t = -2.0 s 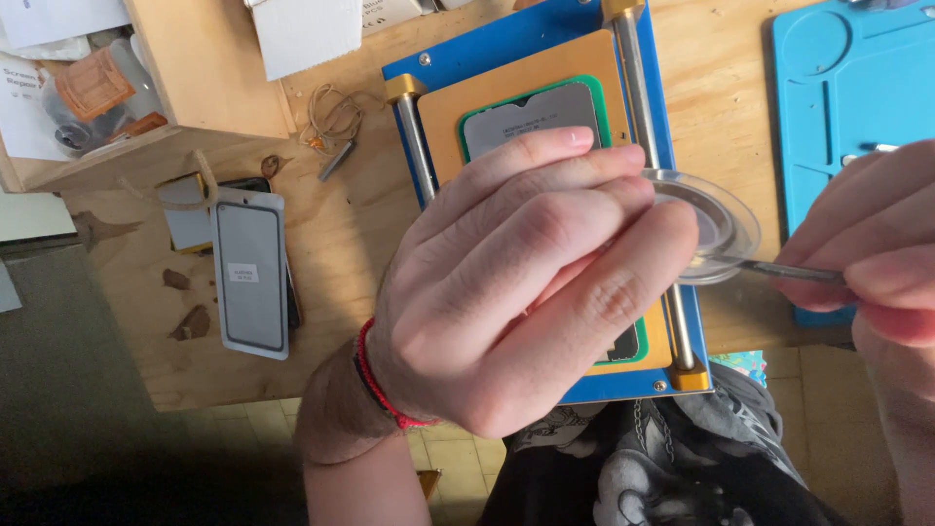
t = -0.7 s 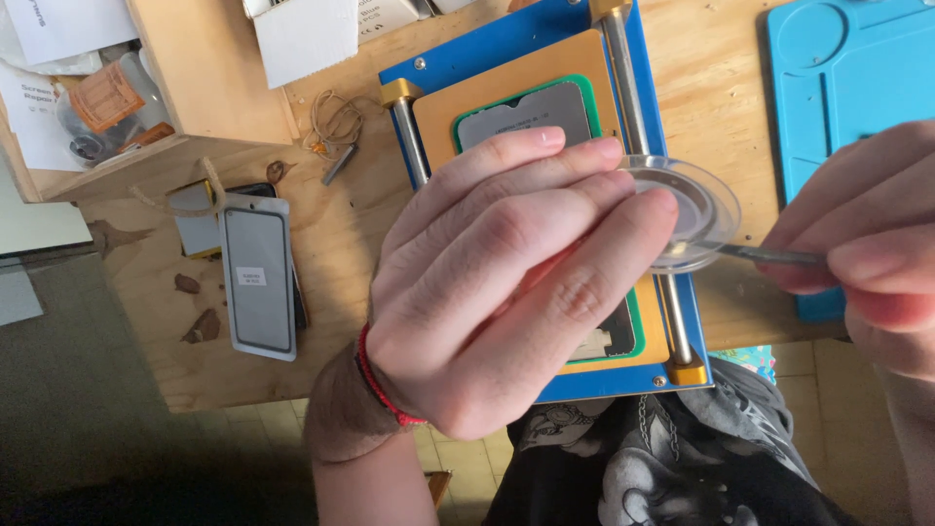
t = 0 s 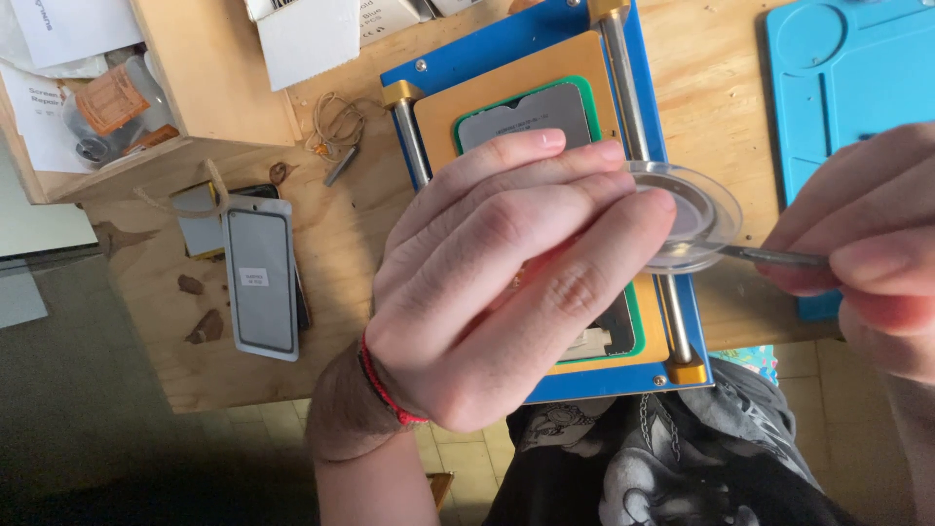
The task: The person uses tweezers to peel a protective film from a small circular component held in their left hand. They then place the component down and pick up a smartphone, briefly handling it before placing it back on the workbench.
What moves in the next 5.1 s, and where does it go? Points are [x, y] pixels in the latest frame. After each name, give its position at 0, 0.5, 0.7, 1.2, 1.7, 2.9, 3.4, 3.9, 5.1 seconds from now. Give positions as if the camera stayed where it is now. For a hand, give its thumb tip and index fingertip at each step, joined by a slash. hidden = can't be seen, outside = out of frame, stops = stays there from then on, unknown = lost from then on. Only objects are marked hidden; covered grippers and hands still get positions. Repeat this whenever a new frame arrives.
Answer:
clear plastic wire spool: [669, 216] [674, 227] [670, 226] [675, 237] [669, 235] [670, 242] [662, 235] [654, 227] [686, 242]
metal scalpel: [821, 262] [799, 269] [798, 266] [792, 287] [777, 315] [794, 320] [796, 305] [783, 296] [771, 330]
left hand: [629, 200]/[654, 199] [640, 207]/[655, 217] [640, 204]/[655, 214] [654, 225]/[658, 220] [644, 217]/[662, 225] [636, 226]/[652, 226] [625, 218]/[635, 221] [610, 204]/[624, 205] [642, 235]/[655, 221]
right hand: [895, 295]/[852, 271] [885, 288]/[826, 277] [884, 282]/[822, 271] [872, 316]/[819, 290] [838, 368]/[811, 326] [858, 379]/[832, 327] [869, 360]/[825, 318] [857, 344]/[815, 306] [780, 364]/[733, 305]

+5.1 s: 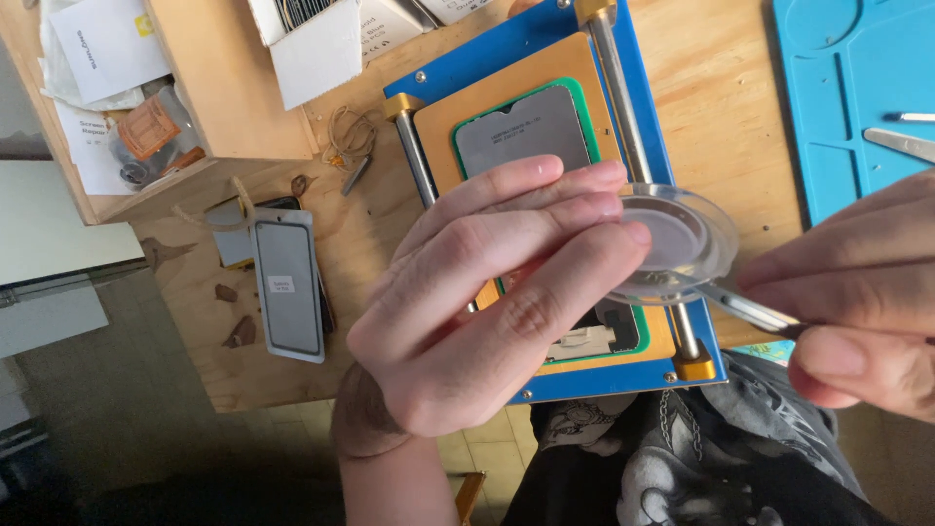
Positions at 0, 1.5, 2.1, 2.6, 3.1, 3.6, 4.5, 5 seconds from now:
clear plastic wire spool: [665, 243] [654, 236] [659, 255] [661, 265] [671, 271] [667, 280] [671, 243] [605, 224]
metal scalpel: [786, 326] [765, 324] [763, 333] [766, 344] [742, 324] [810, 337] [893, 227] [780, 108]
left hand: [624, 237]/[632, 223] [598, 233]/[621, 218] [604, 246]/[634, 235] [624, 256]/[631, 235] [626, 258]/[654, 255] [628, 287]/[641, 251] [628, 246]/[649, 241] [559, 233]/[584, 221]
right hand: [795, 360]/[746, 300] [765, 377]/[766, 336] [766, 358]/[734, 312] [783, 377]/[748, 313] [756, 364]/[726, 313] [867, 412]/[855, 359] [859, 241]/[815, 220] [738, 135]/[751, 161]

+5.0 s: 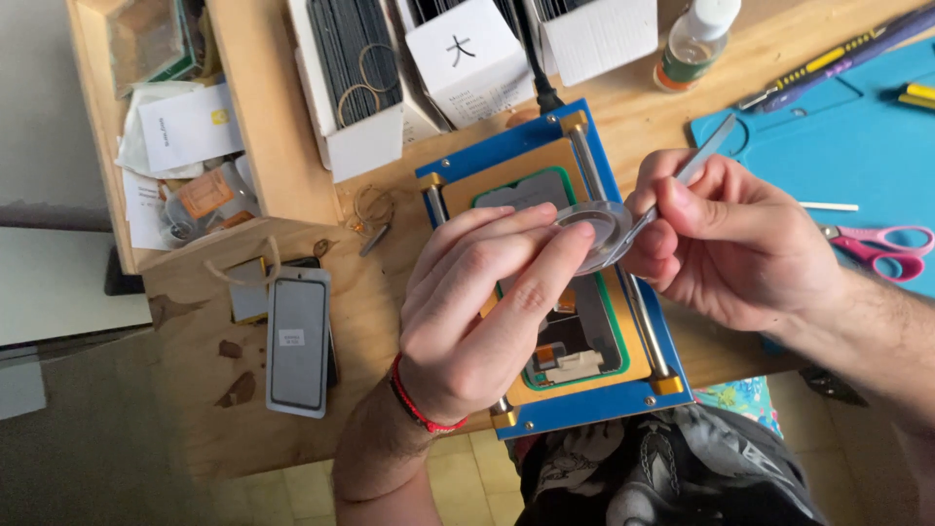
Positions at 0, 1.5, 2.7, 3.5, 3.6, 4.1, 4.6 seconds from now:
clear plastic wire spool: [590, 237] [414, 210] [460, 272] [484, 249] [419, 217] [408, 264] [426, 254]
metal scalpel: [681, 177] hidden [636, 296] [636, 296] [636, 296] [602, 268] hidden
left hand: [562, 245]/[578, 234] [403, 212]/[407, 220] [463, 241]/[466, 249] [493, 232]/[479, 234] [463, 214]/[446, 204] [431, 263]/[413, 249] [454, 261]/[421, 246]

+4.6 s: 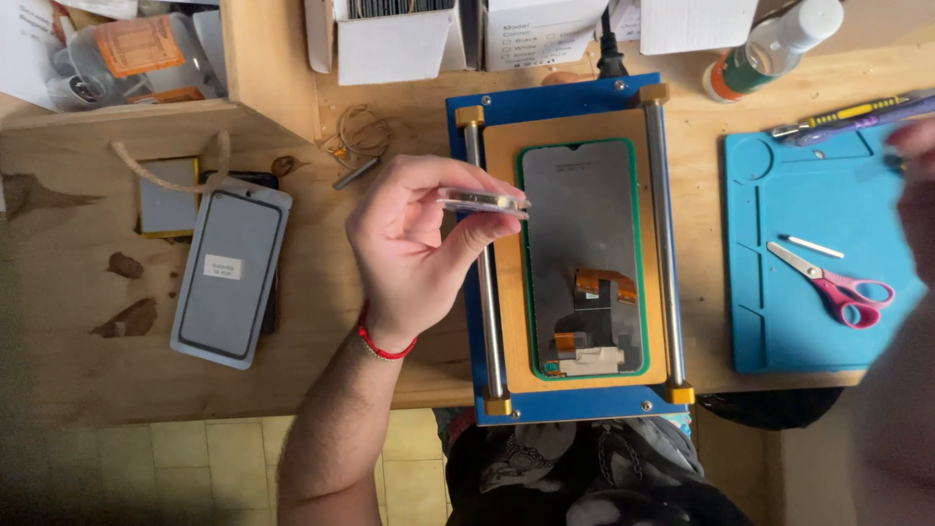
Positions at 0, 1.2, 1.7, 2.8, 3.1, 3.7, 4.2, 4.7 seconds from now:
clear plastic wire spool: [482, 203] [578, 297] [585, 294] [588, 290] [589, 297] [591, 298] [587, 290] [584, 287]
metal scalpel: hidden [730, 274] [722, 247] [730, 239] [726, 248] [703, 246] [738, 237] [718, 295]
left hand: [515, 220]/[480, 191] [577, 313]/[552, 313] [570, 293]/[554, 318] [582, 301]/[566, 310] [581, 302]/[563, 321] [567, 295]/[560, 319] [579, 304]/[558, 306] [569, 284]/[575, 291]

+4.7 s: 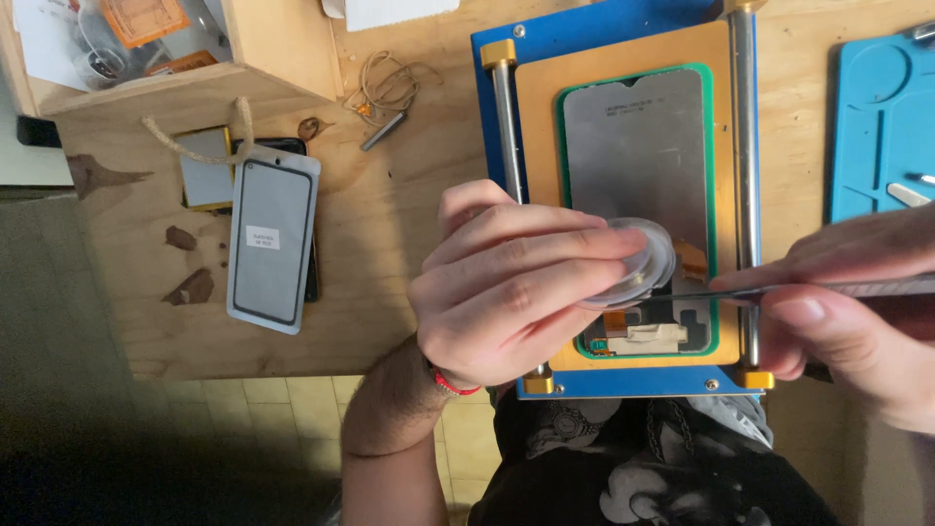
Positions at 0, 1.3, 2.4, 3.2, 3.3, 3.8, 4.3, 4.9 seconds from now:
clear plastic wire spool: [625, 263] [626, 264] [626, 273] [627, 270] [626, 270] [620, 275] [623, 279] [627, 286]
metal scalpel: [811, 291] [806, 269] [792, 229] [819, 292] [815, 298] [757, 340] [747, 341] [744, 340]
left hand: [608, 258]/[614, 268] [619, 254]/[629, 271] [625, 283]/[633, 277] [626, 270]/[624, 270] [647, 279]/[625, 267] [631, 288]/[623, 266] [640, 296]/[627, 276] [631, 293]/[632, 276]
right hand: [773, 287]/[721, 279] [737, 274]/[693, 278] [744, 251]/[746, 248] [774, 289]/[726, 277] [769, 297]/[720, 277] [731, 340]/[780, 359] [738, 364]/[770, 365] [736, 358]/[763, 354]

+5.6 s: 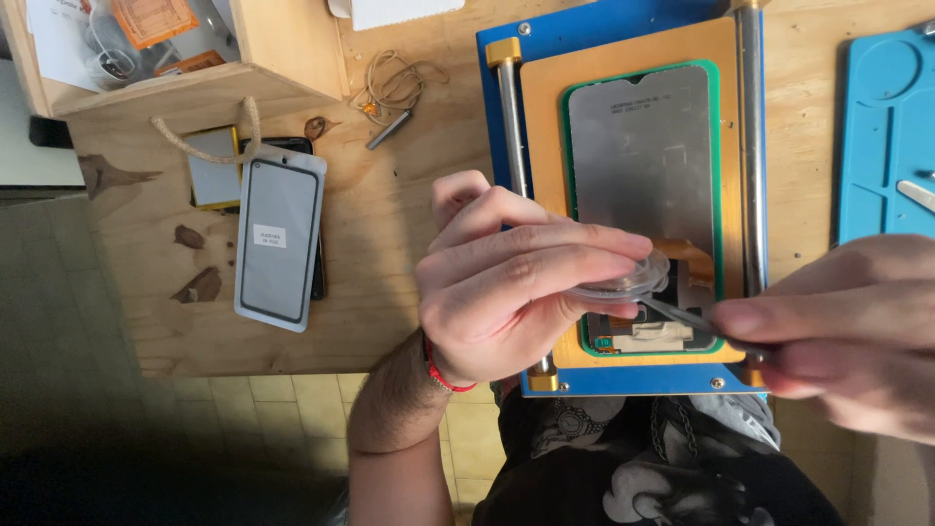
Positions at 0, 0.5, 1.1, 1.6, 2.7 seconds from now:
clear plastic wire spool: [619, 275] [462, 155] [438, 134] [439, 141] [433, 148]
metal scalpel: [738, 342] [827, 255] [907, 176] stops
phone screen with flex cable: [641, 207] [641, 207] [641, 207] [646, 203] [730, 196]
green rubber mat: [641, 207] [641, 207] [641, 207] [641, 207] [718, 205]
left hand: [630, 293]/[627, 258] [464, 153]/[469, 129] [445, 126]/[432, 116] [450, 133]/[440, 126] [442, 141]/[438, 130]
right hand: [792, 369]/[794, 356] outside [786, 287]/[772, 315] [637, 327]/[610, 308] [796, 316]/[781, 304]

